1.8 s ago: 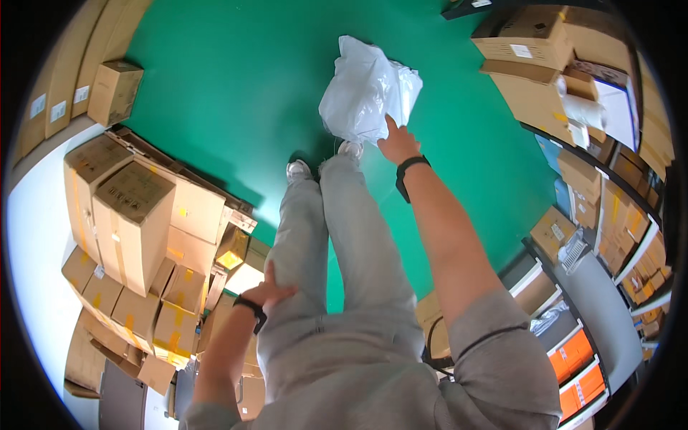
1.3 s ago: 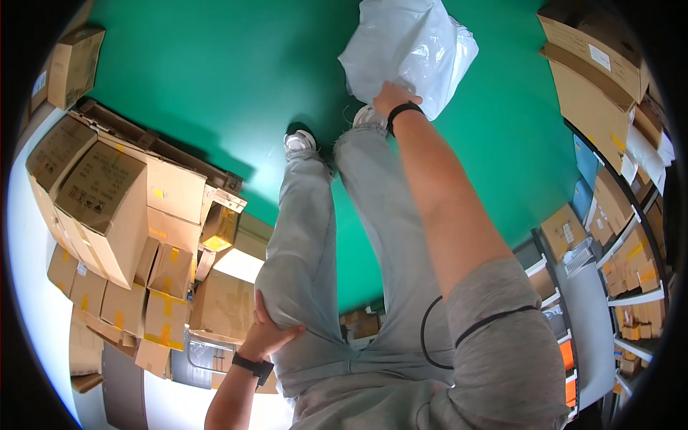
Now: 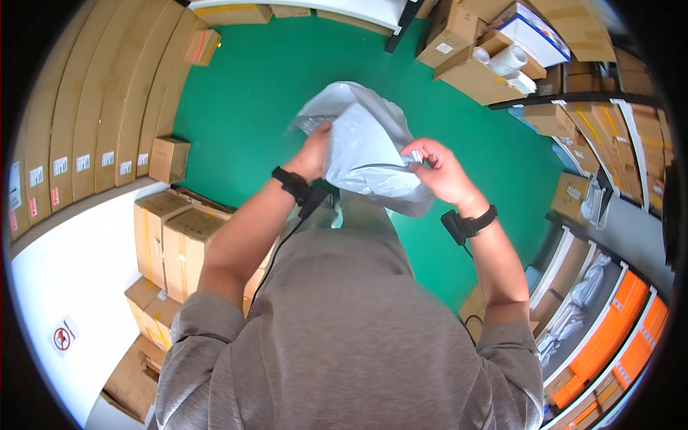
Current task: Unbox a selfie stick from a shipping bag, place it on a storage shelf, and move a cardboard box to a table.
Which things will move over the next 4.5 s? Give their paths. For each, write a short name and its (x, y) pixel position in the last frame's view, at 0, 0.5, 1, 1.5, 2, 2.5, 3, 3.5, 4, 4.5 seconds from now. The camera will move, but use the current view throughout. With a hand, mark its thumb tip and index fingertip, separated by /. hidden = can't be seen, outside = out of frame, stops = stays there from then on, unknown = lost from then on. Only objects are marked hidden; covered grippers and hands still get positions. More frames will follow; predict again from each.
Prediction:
gray plastic shipping bag: (363, 145) (388, 242) (450, 380) (487, 372) (526, 380) (534, 373) (524, 349) (512, 364) (527, 367) (536, 367)
orange and white selfie stick box: hidden hidden hidden hidden hidden hidden hidden hidden (539, 373) (537, 404)
left hand: (344, 124)/(355, 120) (374, 229)/(385, 222) (468, 359)/(459, 355) (518, 374)/(513, 368) (508, 384)/(503, 377) (525, 375)/(521, 369) (507, 364)/(503, 358) (517, 358)/(515, 352) (533, 358)/(534, 351) (533, 370)/(532, 366)
right hand: (411, 167)/(403, 155) (403, 279)/(408, 263) (461, 372)/(469, 368) (474, 353)/(474, 345) (509, 338)/(512, 332) (508, 350)/(511, 345) (503, 325)/(506, 321) (501, 328)/(505, 321) (519, 355)/(524, 355) (511, 403)/(509, 399)

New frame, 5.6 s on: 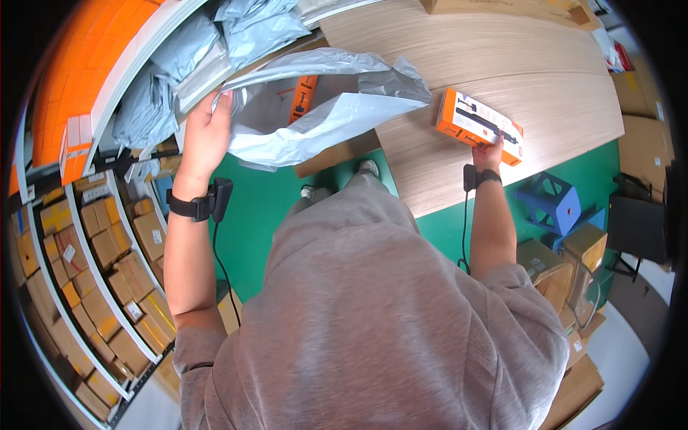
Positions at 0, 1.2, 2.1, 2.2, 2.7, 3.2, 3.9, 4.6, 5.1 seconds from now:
gray plastic shipping bag: (317, 113) (309, 217) (348, 205) (355, 176) (462, 112) (446, 83) (468, 101) stops
orange and white selfie stick box: (479, 126) (468, 143) (468, 143) (468, 143) (468, 143) (468, 143) (468, 143) (489, 141) (486, 144)
orange and white selfie stick box: (304, 97) hidden (437, 209) (481, 194) (552, 191) (543, 186) (345, 202) (342, 210) (370, 212)
left hand: (226, 94)/(230, 92) (293, 305)/(295, 290) (286, 149)/(286, 134) (310, 103)/(306, 85) (494, 70)/(508, 38) (447, 160)/(453, 131) (281, 235)/(288, 210) (282, 243)/(288, 224) (319, 244)/(314, 224)
right hand: (502, 135)/(490, 130) (327, 212)/(316, 203) (504, 243)/(509, 203) (547, 236)/(546, 201) (582, 236)/(578, 217) (574, 225)/(569, 208) (463, 181)/(448, 180) (485, 163)/(504, 132) (485, 153)/(496, 118)

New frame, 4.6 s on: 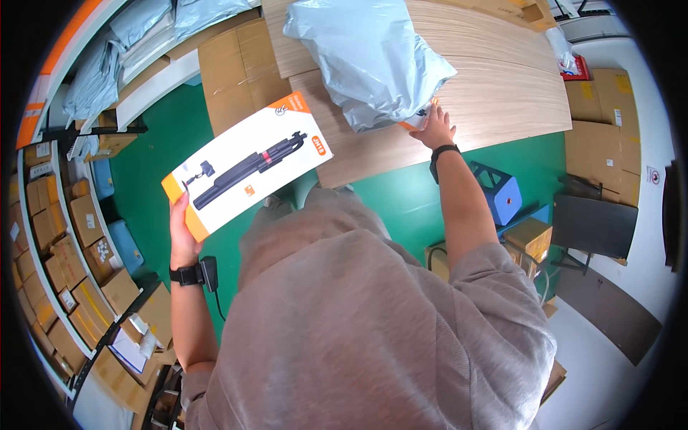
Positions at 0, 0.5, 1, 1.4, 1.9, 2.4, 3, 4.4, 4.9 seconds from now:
orange and white selfie stick box: (419, 116) (415, 121) (419, 159) (423, 154) (471, 143) (454, 51) (130, 228) (106, 201) (84, 183)
orange and white selfie stick box: (249, 164) (279, 169) (278, 164) (288, 156) (225, 189) (144, 262) (150, 258) (84, 182) (65, 165)
left hand: (185, 196)/(194, 179) (220, 195)/(220, 180) (219, 185)/(219, 170) (227, 175)/(228, 160) (178, 225)/(179, 206) (134, 298)/(130, 285) (122, 305)/(117, 281) (62, 209)/(75, 196) (46, 191)/(58, 178)
right hand: (413, 135)/(434, 105) (414, 126)/(427, 94) (425, 167)/(440, 164) (423, 154)/(417, 161) (476, 159)/(489, 166) (490, 149)/(490, 125) (158, 188)/(158, 168) (96, 140)/(109, 139) (73, 124)/(88, 121)

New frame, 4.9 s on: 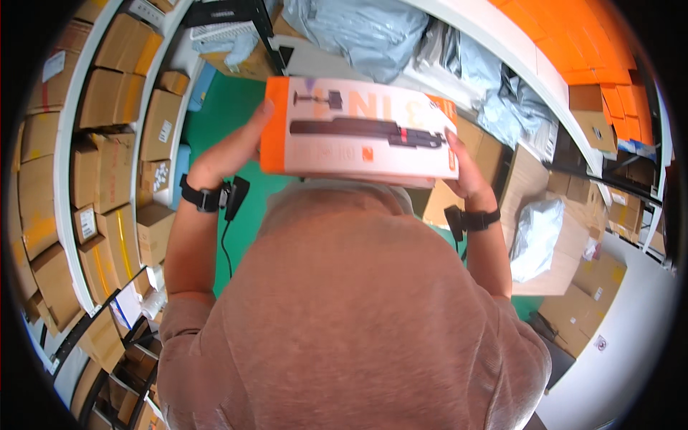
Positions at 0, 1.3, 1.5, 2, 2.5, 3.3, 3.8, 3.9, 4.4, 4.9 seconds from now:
orange and white selfie stick box: (360, 181) outside outside outside (298, 17) outside outside outside outside outside
orange and white selfie stick box: (360, 129) outside outside outside (201, 17) (454, 34) outside outside hidden hidden
left hand: (273, 110)/(290, 102) (151, 28)/outside (157, 8)/outside (156, 2)/outside (206, 37)/outside (281, 22)/outside (241, 34)/outside (253, 7)/outside unknown
right hand: (450, 132)/(428, 126) (476, 130)/(517, 64) (430, 135)/(503, 72) (380, 108)/(466, 21) (297, 156)/(321, 73) (439, 141)/(519, 88) outside outside outside outside

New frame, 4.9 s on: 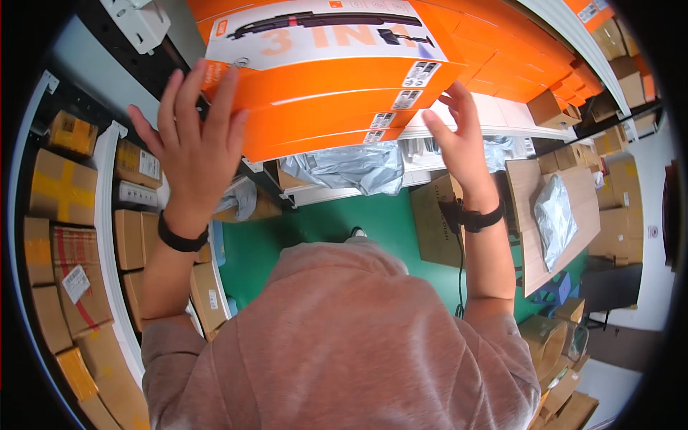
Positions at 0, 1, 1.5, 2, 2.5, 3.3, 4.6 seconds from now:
orange and white selfie stick box: (328, 107) (349, 105) (317, 103) (322, 85) (322, 85) (322, 85) hidden
orange and white selfie stick box: (328, 48) (338, 50) (321, 44) (322, 30) (322, 30) (322, 30) hidden
left hand: (239, 109)/(235, 73) (257, 94)/(254, 55) (269, 101)/(265, 54) (262, 92)/(255, 48) (392, 245)/(401, 231) (405, 244)/(398, 237) (465, 303)/(457, 304)
right hand: (424, 114)/(446, 82) (441, 83)/(429, 65) (425, 86)/(415, 79) (421, 140)/(435, 122) (478, 323)/(482, 317) (479, 366)/(479, 364) (539, 269)/(535, 269)

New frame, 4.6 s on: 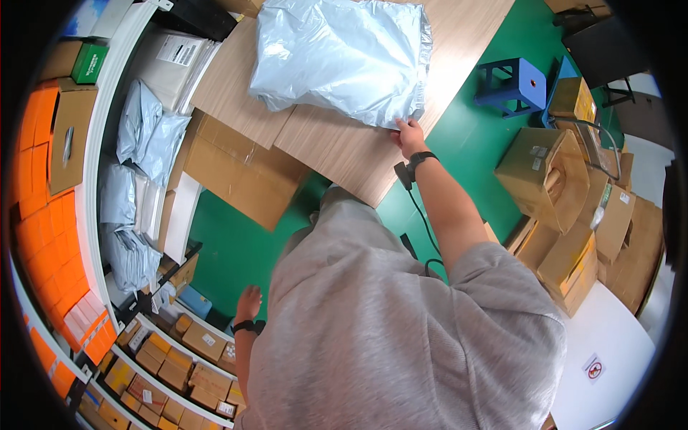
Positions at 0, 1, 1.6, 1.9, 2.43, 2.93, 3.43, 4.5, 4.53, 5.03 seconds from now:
gray plastic shipping bag: (342, 59) (406, 204) (442, 185) (441, 175) (422, 202) (387, 296) (344, 316) (394, 289) (395, 284) (429, 166)
left hand: (258, 289)/(258, 289) (275, 213)/(265, 201) (356, 203)/(359, 193) (373, 213)/(374, 205) (328, 239)/(326, 240) (349, 362)/(348, 377) (325, 364)/(316, 369) (303, 347)/(294, 352) (301, 345)/(292, 351) (349, 347)/(319, 321)
right hand: (396, 119)/(398, 119) (524, 223)/(513, 225) (530, 194)/(524, 195) (527, 164)/(519, 167) (547, 145)/(544, 152) (561, 231)/(574, 212) (376, 366)/(379, 369) (547, 285)/(530, 268) (559, 270)/(541, 259) (602, 88)/(584, 75)

